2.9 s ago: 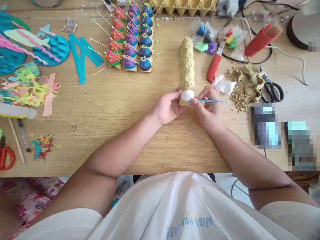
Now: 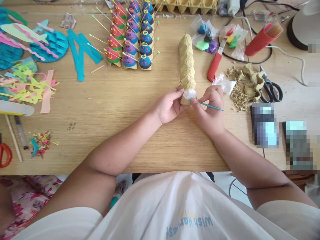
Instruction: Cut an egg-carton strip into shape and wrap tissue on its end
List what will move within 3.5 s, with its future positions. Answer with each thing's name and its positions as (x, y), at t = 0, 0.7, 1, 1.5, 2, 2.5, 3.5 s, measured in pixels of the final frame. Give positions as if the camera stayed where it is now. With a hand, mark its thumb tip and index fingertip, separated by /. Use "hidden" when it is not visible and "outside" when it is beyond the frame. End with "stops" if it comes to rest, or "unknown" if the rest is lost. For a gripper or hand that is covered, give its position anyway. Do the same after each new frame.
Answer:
thin blue craft tool: (207, 105) (208, 107) (207, 107) (205, 108) (205, 108) (205, 109) (211, 99)
left hand: (183, 88)/(188, 81) (184, 88)/(189, 82) (186, 89)/(190, 83) (186, 89)/(190, 83) (188, 91)/(191, 84) (190, 91)/(191, 84) (182, 90)/(188, 83)
right hand: (191, 101)/(198, 103) (191, 102)/(197, 102) (190, 101)/(197, 104) (189, 101)/(197, 105) (189, 100)/(198, 105) (189, 101)/(197, 106) (201, 95)/(202, 98)

